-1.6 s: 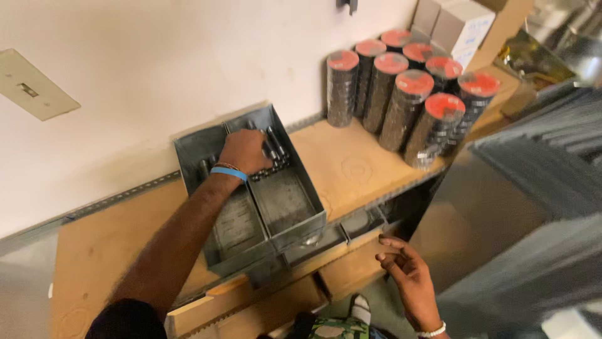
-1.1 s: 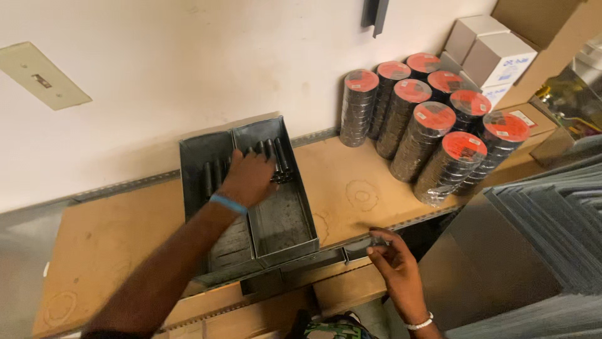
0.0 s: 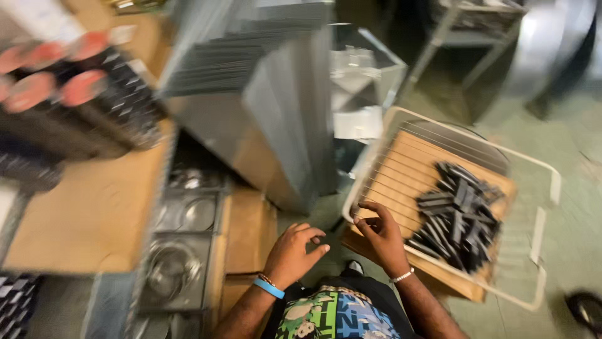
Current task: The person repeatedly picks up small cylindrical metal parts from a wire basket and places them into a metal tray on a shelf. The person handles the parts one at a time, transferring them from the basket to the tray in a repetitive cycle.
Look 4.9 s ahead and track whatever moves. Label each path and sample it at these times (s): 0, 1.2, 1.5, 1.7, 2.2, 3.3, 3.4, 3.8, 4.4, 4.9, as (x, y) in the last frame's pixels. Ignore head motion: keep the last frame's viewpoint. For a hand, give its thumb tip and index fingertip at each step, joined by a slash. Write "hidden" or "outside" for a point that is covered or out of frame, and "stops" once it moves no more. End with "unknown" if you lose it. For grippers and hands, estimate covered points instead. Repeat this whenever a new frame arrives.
black threaded pipe nipple: hidden (445, 221) (440, 208) (410, 199) (283, 250) outside outside outside hidden hidden
left hand: (327, 247)/(324, 238) (453, 233)/(438, 230) (446, 216)/(435, 223) (417, 205)/(415, 197) (313, 277)/(295, 241) outside outside outside (272, 239)/(265, 224) (345, 208)/(341, 188)
right hand: (356, 221)/(360, 207) (499, 271)/(505, 259) (487, 252)/(491, 242) (451, 230)/(452, 218) (340, 211)/(333, 196) (213, 246)/(203, 235) (213, 245)/(203, 234) (208, 241)/(200, 232) (306, 204)/(307, 183) (426, 215)/(443, 200)

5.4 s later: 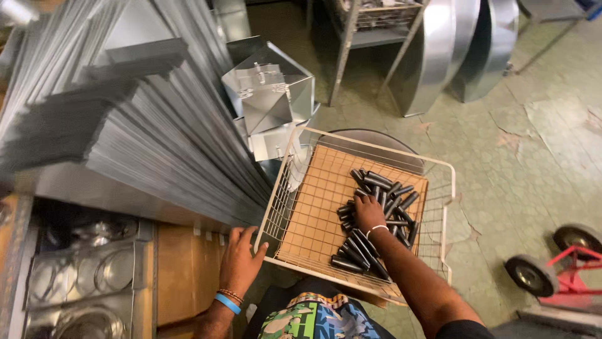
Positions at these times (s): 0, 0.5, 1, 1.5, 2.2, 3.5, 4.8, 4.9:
black threaded pipe nipple: (362, 195) (337, 200) (197, 259) outside outside hidden hidden hidden
left hand: (266, 244)/(257, 229) (239, 263)/(230, 250) (139, 334)/(123, 306) outside outside (171, 298)/(166, 282) (260, 257)/(256, 251) (255, 259)/(251, 253)
right hand: (357, 208)/(355, 194) (341, 209)/(343, 198) (199, 285)/(197, 274) outside outside (252, 246)/(258, 231) (340, 214)/(345, 212) (344, 207)/(348, 208)

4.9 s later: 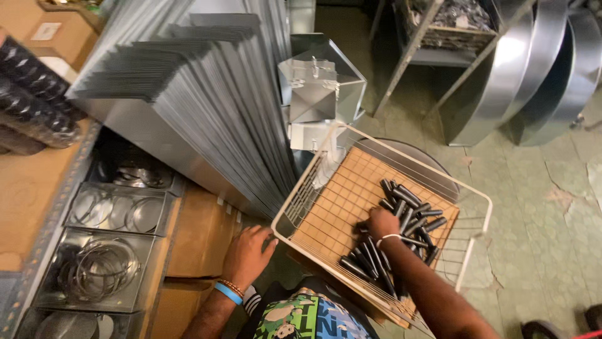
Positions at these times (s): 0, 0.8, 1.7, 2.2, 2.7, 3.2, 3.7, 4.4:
black threaded pipe nipple: (363, 226) (170, 213) outside outside hidden hidden hidden hidden
left hand: (275, 241)/(272, 234) (105, 288)/(106, 290) outside outside outside/(10, 324) (127, 317)/(87, 253) (282, 291)/(288, 252) (339, 245)/(331, 244)
right hand: (369, 217)/(372, 220) (197, 204)/(190, 197) outside outside outside (16, 35)/(15, 41) (433, 92)/(380, 80) (361, 230)/(363, 226)

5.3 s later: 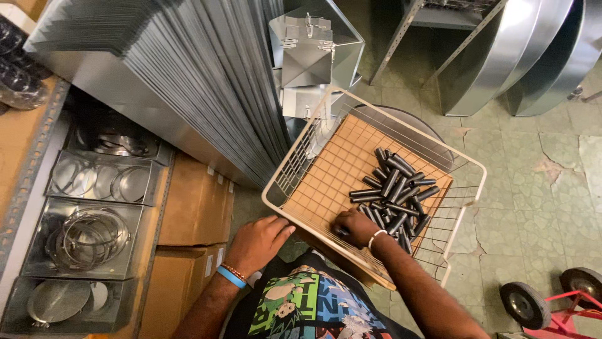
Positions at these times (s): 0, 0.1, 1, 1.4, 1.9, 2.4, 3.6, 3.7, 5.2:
black threaded pipe nipple: (342, 232) (340, 231) outside hidden outside outside hidden hidden hidden
left hand: (290, 231)/(288, 228) (284, 232)/(282, 228) (117, 303)/(114, 274) outside outside outside (280, 200)/(279, 190) (289, 201)/(288, 191) (177, 278)/(175, 253)
right hand: (340, 237)/(336, 230) (341, 235)/(339, 230) (147, 230)/(136, 210) (6, 238)/(3, 232) outside (37, 191)/(33, 194) (356, 210)/(361, 199) (355, 215)/(359, 202) (185, 220)/(175, 201)

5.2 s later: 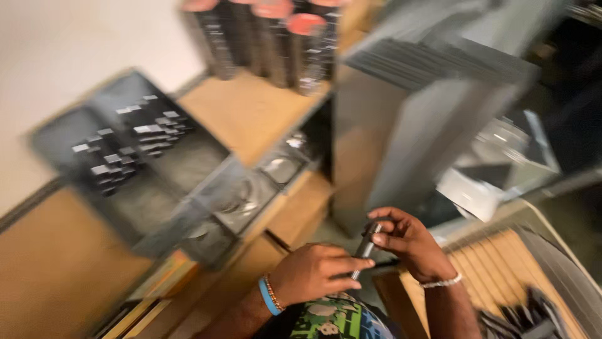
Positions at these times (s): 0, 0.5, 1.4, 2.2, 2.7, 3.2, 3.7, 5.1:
black threaded pipe nipple: (365, 250) (241, 203) (161, 109) hidden hidden hidden hidden hidden
left hand: (360, 286)/(371, 265) (256, 220)/(251, 199) (179, 127)/(173, 119) (311, 190)/(305, 181) (374, 215)/(373, 205) (443, 263)/(440, 252) (451, 283)/(444, 271) (295, 203)/(293, 191)
right hand: (374, 239)/(370, 218) (303, 182)/(289, 176) (294, 137)/(285, 138) (356, 174)/(350, 171) (495, 261)/(502, 259) (479, 326)/(490, 317) (459, 336)/(463, 311) (329, 197)/(324, 191)

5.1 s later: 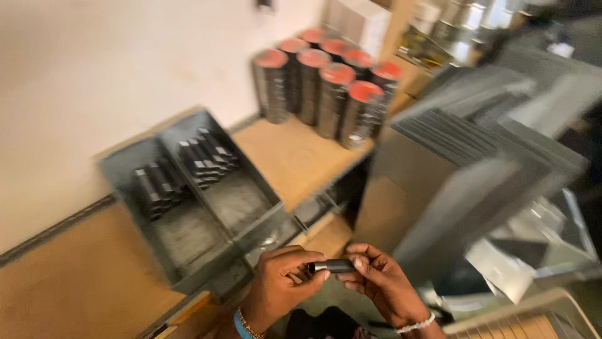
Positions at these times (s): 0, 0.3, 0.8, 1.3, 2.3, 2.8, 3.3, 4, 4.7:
black threaded pipe nipple: (334, 266) (232, 202) (198, 142) (203, 143) hidden hidden hidden hidden hidden
black threaded pipe nipple: hidden hidden hidden hidden hidden hidden hidden outside (381, 290)
black threaded pipe nipple: hidden hidden hidden hidden hidden hidden hidden outside (429, 263)
left hand: (327, 270)/(326, 257) (245, 201)/(239, 186) (205, 165)/(213, 157) (214, 164)/(214, 164) (404, 276)/(409, 253) outside/(484, 324) outside outside/(454, 328) (393, 308)/(375, 299)
right hand: (356, 261)/(351, 252) (326, 221)/(320, 214) (309, 168)/(306, 171) (309, 162)/(306, 165) (503, 312)/(473, 290) outside outside outside (454, 265)/(456, 250)

